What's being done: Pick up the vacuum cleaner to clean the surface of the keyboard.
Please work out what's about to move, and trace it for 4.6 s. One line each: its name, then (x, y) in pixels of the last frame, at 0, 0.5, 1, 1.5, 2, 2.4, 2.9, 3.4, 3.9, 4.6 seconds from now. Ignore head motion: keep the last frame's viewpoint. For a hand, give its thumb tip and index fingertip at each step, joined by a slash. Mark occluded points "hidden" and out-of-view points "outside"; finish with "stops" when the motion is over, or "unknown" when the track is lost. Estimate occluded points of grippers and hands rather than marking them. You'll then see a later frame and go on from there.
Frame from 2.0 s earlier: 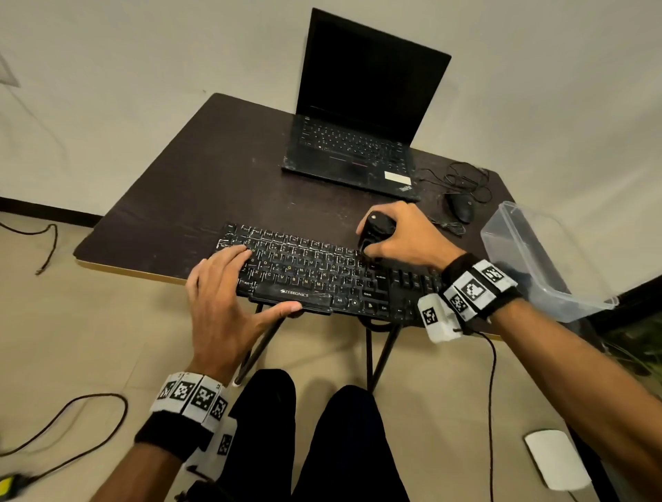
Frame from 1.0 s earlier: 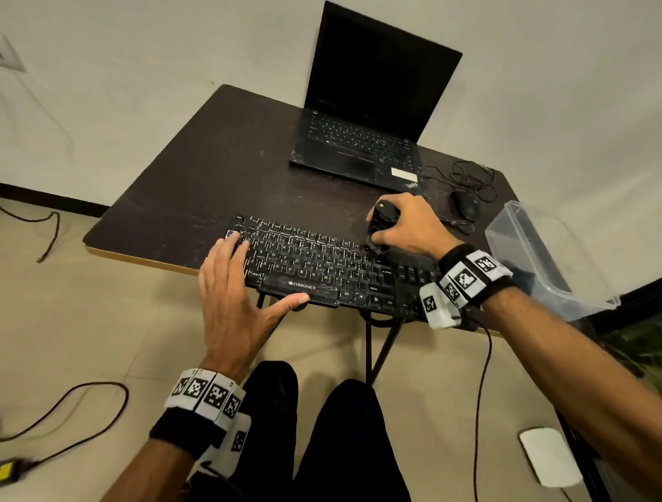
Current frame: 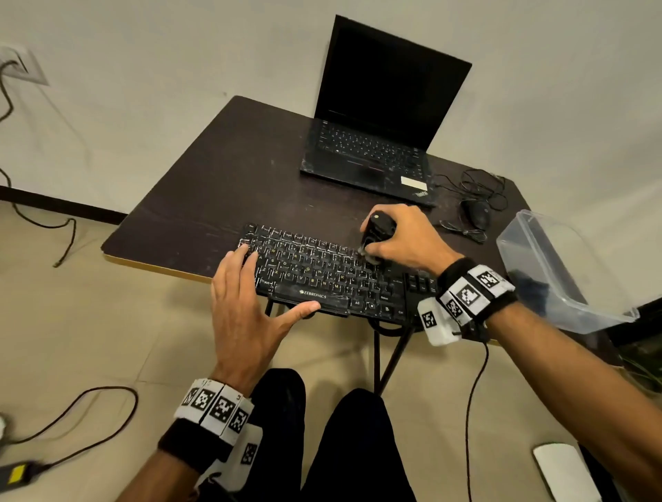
small black handheld vacuum cleaner: (378, 231) (365, 235) (369, 234) (365, 236) (369, 239) (371, 244) (368, 235) (369, 228) (383, 247) (367, 230)
left hand: (315, 301)/(253, 257) (312, 299)/(254, 255) (305, 299)/(253, 257) (299, 301)/(255, 259) (317, 320)/(317, 310) (319, 324)/(318, 313) (316, 327)/(318, 313) (322, 324)/(319, 313) (314, 316)/(313, 309) (309, 307)/(271, 278)
right hand: (366, 252)/(364, 235) (355, 258)/(348, 242) (358, 255)/(354, 240) (358, 258)/(349, 243) (362, 257)/(352, 242) (362, 264)/(353, 249) (357, 255)/(351, 238) (360, 247)/(355, 232) (373, 264)/(368, 250) (357, 252)/(352, 236)

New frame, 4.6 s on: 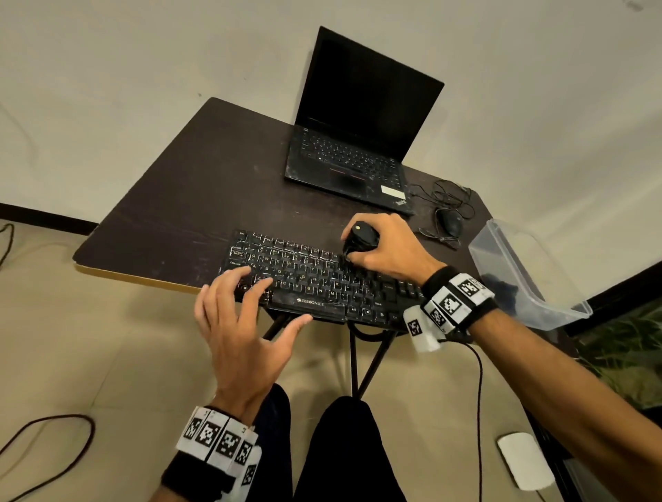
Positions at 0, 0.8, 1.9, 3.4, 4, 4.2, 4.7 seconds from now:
small black handheld vacuum cleaner: (361, 238) (378, 242) (403, 253) (375, 249) (362, 246) (362, 249) (385, 265)
left hand: (308, 316)/(267, 287) (308, 315)/(242, 276) (307, 315)/(241, 276) (305, 314)/(238, 273) (307, 314)/(228, 271) stops
right hand: (351, 259)/(346, 243) (366, 261)/(365, 247) (390, 268)/(389, 254) (360, 270)/(358, 255) (349, 266)/(346, 251) (349, 271)/(344, 256) (372, 284)/(369, 269)

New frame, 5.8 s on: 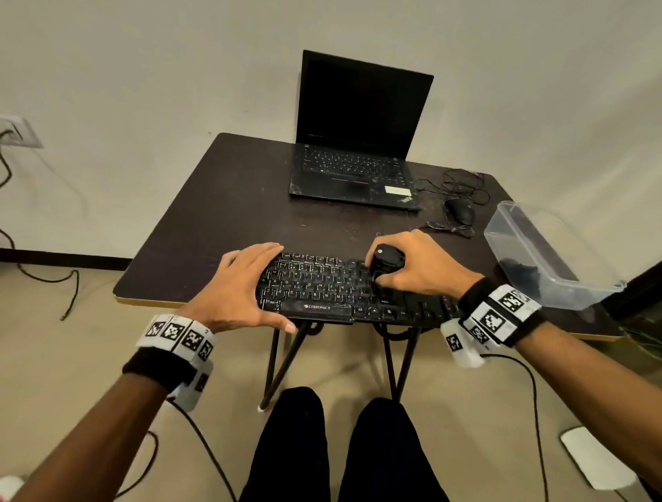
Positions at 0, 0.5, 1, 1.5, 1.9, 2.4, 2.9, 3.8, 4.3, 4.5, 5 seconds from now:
small black handheld vacuum cleaner: (386, 261) (387, 266) (367, 276) (365, 259) (355, 265) (355, 243) (373, 247) (363, 239) (394, 241) (391, 265) (399, 285)
left hand: (293, 330)/(280, 247) (282, 321)/(264, 245) stops
right hand: (381, 282)/(370, 269) (379, 288)/(369, 273) (362, 296)/(350, 284) (362, 279)/(350, 267) (352, 286)/(339, 274) (352, 262)/(344, 251) (369, 268)/(361, 256) (360, 261)/(354, 249) (387, 260)/(384, 249) (383, 288)/(377, 274) (395, 308)/(384, 294)

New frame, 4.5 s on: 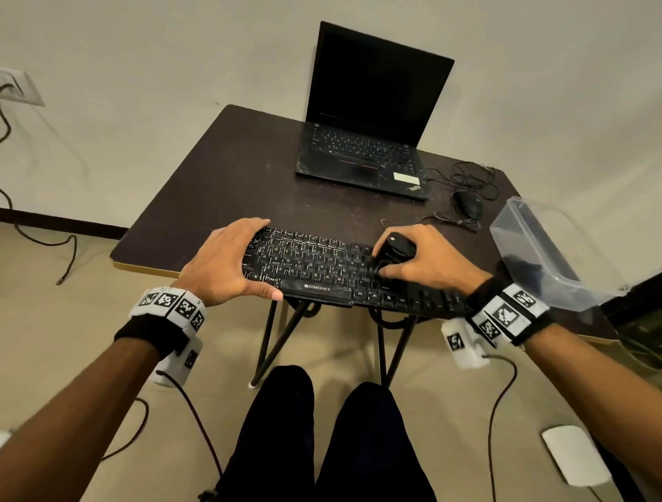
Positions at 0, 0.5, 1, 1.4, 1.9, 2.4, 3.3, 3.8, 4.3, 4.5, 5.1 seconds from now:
small black handheld vacuum cleaner: (394, 250) (401, 271) (406, 259) (404, 264) (397, 268) (389, 280) (394, 263) (387, 278) (369, 288) (367, 278) (356, 293)
left hand: (283, 296)/(267, 223) (284, 297)/(268, 223) (285, 296)/(268, 224) (284, 295)/(266, 223) (284, 296)/(266, 225) (285, 295)/(265, 223) (294, 299)/(263, 260) (309, 326)/(283, 278) (302, 329)/(284, 279) (300, 326)/(284, 278) (281, 303)/(247, 272)
right hand: (384, 273)/(379, 258) (395, 293)/(384, 279) (393, 279)/(390, 264) (388, 282)/(387, 267) (384, 288)/(381, 274) (381, 302)/(371, 288) (382, 284)/(374, 269) (377, 295)/(369, 281) (363, 306)/(349, 293) (360, 296)/(348, 283) (350, 313)/(336, 300)

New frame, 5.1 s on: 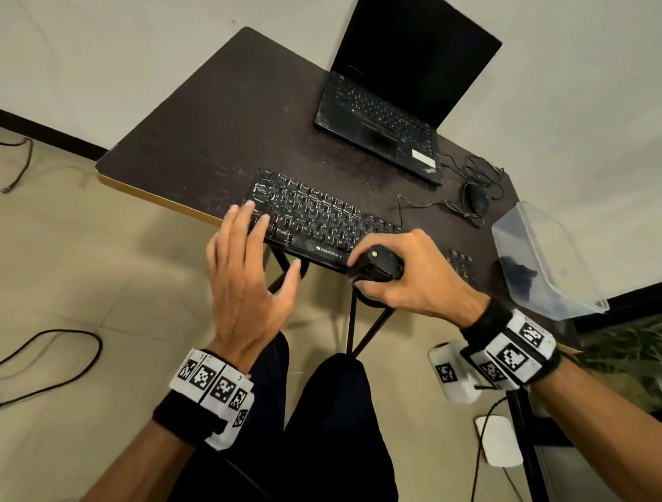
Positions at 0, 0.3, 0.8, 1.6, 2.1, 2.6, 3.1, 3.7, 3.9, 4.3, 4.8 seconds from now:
small black handheld vacuum cleaner: (376, 265) (381, 261) (392, 248) (401, 231) (424, 228) (417, 237) (411, 225) (412, 226) (417, 215) (412, 222) (396, 208)
black external keyboard: (360, 237) (360, 238) (374, 242) (377, 246) (383, 249) (385, 251) (385, 251) (385, 251) (385, 251) (385, 251) (380, 246)
left hand: (291, 261)/(259, 220) (286, 254)/(246, 214) (304, 263)/(266, 222) (315, 283)/(301, 245) (315, 286)/(308, 250) (341, 325)/(347, 268) (337, 333)/(344, 272) (339, 333)/(348, 271) (337, 334)/(348, 271) (339, 336)/(349, 273) (336, 345)/(346, 272)
right hand: (365, 284)/(354, 268) (365, 278)/(359, 261) (376, 265)/(373, 248) (386, 251)/(385, 236) (402, 245)/(408, 233) (395, 249)/(407, 244) (390, 236)/(407, 236) (389, 236)/(399, 234) (396, 225)/(403, 224) (388, 232)/(389, 227) (369, 219)/(376, 216)

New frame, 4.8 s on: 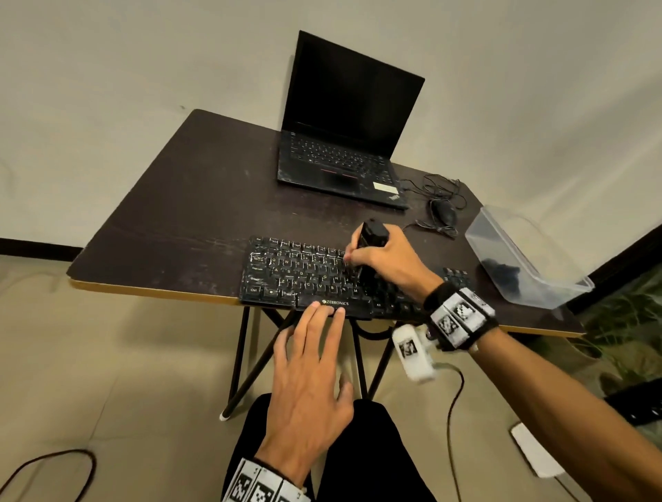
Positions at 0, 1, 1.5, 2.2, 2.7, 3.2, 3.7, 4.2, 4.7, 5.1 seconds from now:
small black handheld vacuum cleaner: (371, 243) (363, 260) (376, 251) (373, 279) (373, 284) (403, 273) (386, 267) (365, 265) (376, 232) (373, 224)
left hand: (348, 394)/(339, 316) (347, 392)/(336, 313) (345, 388)/(337, 314) (345, 384)/(338, 313) (345, 387)/(338, 315) (345, 387)/(338, 315) (343, 387)/(336, 315) (344, 388)/(338, 316) (343, 391)/(338, 318) (328, 372)/(332, 316)
right hand: (349, 259)/(355, 254) (340, 276)/(343, 271) (352, 263)/(355, 260) (348, 295)/(349, 291) (349, 300)/(350, 298) (380, 283)/(382, 283) (363, 278)/(365, 276) (343, 280)/(345, 275) (352, 246)/(358, 243) (355, 240)/(357, 235)

